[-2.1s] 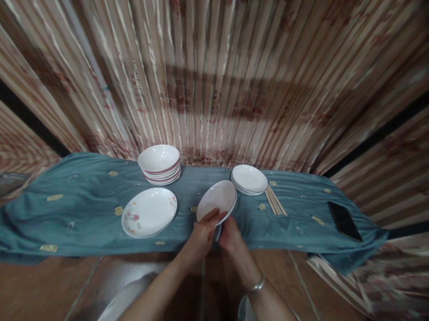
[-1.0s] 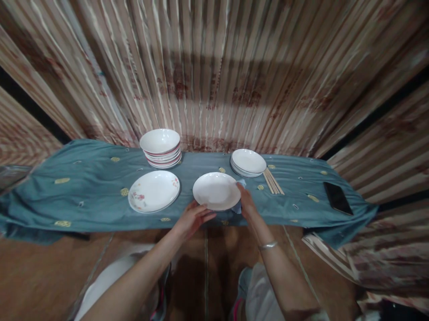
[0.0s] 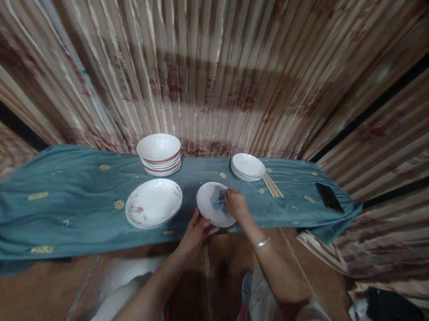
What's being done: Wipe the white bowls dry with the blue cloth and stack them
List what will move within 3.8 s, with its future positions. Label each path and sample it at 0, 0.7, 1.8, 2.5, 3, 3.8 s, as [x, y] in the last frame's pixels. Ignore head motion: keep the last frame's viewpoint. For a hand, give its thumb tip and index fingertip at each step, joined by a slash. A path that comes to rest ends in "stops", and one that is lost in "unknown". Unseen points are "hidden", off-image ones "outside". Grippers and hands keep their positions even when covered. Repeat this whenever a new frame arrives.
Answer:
plain white shallow bowl: [216, 204] [216, 203] [227, 207] [223, 198] [216, 189] [223, 184]
blue cloth: [220, 198] [202, 215] [234, 200] [213, 212] [225, 204] [249, 212]
left hand: [212, 220]/[205, 203] [211, 224]/[205, 209] [223, 222]/[214, 201] [220, 220]/[211, 198] [212, 211]/[196, 187] [220, 200]/[211, 188]
right hand: [226, 197]/[224, 195] [200, 211]/[196, 211] [237, 200]/[234, 198] [213, 211]/[207, 207] [226, 203]/[221, 196] [250, 186]/[238, 191]

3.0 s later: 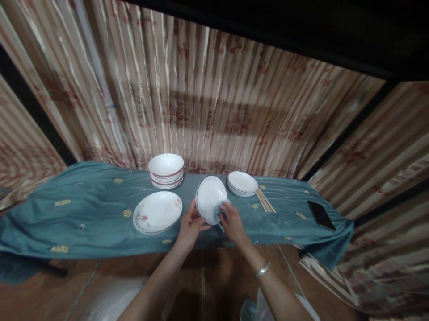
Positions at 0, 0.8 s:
blue cloth: [221, 215] [241, 222]
left hand: [207, 217]/[196, 198] [214, 208]/[208, 199]
right hand: [221, 214]/[217, 208] [241, 199]/[232, 203]

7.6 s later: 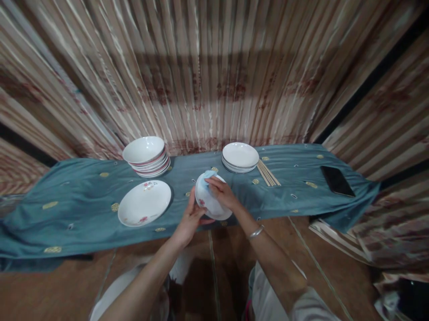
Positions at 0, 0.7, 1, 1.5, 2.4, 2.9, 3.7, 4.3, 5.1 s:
blue cloth: [208, 180] [219, 209] [227, 193] [220, 178] [216, 209] [220, 188] [214, 212] [228, 190] [207, 176]
right hand: [209, 186]/[203, 182] [220, 211]/[218, 213] [229, 195]/[228, 196] [221, 180]/[221, 172] [218, 211]/[212, 209] [222, 191]/[217, 183] [220, 217]/[211, 214] [231, 195]/[225, 191] [207, 186]/[203, 173]

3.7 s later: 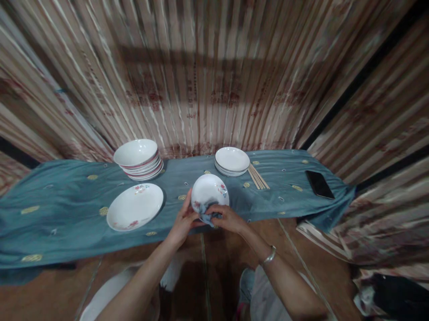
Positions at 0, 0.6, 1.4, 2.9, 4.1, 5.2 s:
blue cloth: [206, 215] [221, 194] [200, 180] [219, 196] [205, 214] [209, 183]
right hand: [212, 220]/[204, 217] [223, 198]/[218, 194] [200, 190]/[196, 177] [222, 197]/[216, 195] [211, 223]/[206, 223] [206, 188]/[203, 180]

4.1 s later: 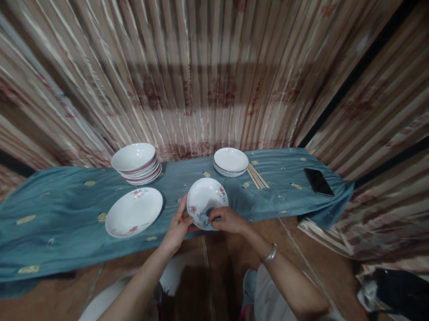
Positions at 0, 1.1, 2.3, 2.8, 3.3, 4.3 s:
blue cloth: [206, 217] [209, 185] [194, 214] [200, 218] [212, 213] [217, 196]
right hand: [212, 226]/[207, 226] [206, 190]/[203, 182] [196, 220]/[191, 217] [207, 226]/[200, 226] [217, 220]/[211, 221] [215, 202]/[211, 197]

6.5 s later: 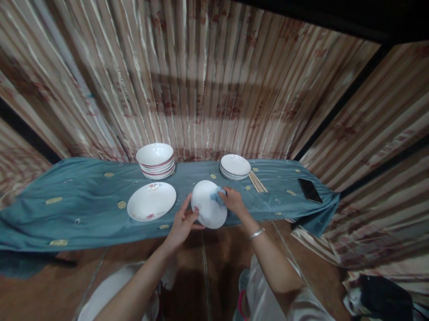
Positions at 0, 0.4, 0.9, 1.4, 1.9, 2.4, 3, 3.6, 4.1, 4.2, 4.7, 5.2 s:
blue cloth: [217, 196] [217, 204] [215, 201] [207, 191] [193, 199] [206, 220] [215, 196] [197, 193] [211, 207] [214, 207] [220, 187] [220, 197]
white shallow bowl with flower pattern: [209, 204] [205, 196] [206, 198] [208, 202] [205, 201] [207, 201] [209, 198] [207, 195] [206, 196] [207, 195] [209, 191] [208, 190]
left hand: [202, 210]/[190, 194] [201, 203]/[187, 190] [202, 204]/[189, 191] [202, 208]/[192, 194] [200, 211]/[189, 194] [199, 209]/[189, 193] [205, 207]/[193, 191] [199, 203]/[189, 192] [199, 202]/[189, 191] [200, 202]/[189, 191] [206, 200]/[194, 186] [205, 197]/[192, 186]
right hand: [220, 191]/[222, 194] [217, 199]/[222, 203] [217, 199]/[220, 196] [209, 193]/[207, 186] [194, 202]/[190, 195] [206, 220]/[200, 217] [216, 199]/[213, 192] [200, 203]/[191, 197] [211, 213]/[206, 213] [214, 211]/[209, 212] [221, 195]/[215, 189] [221, 200]/[216, 201]

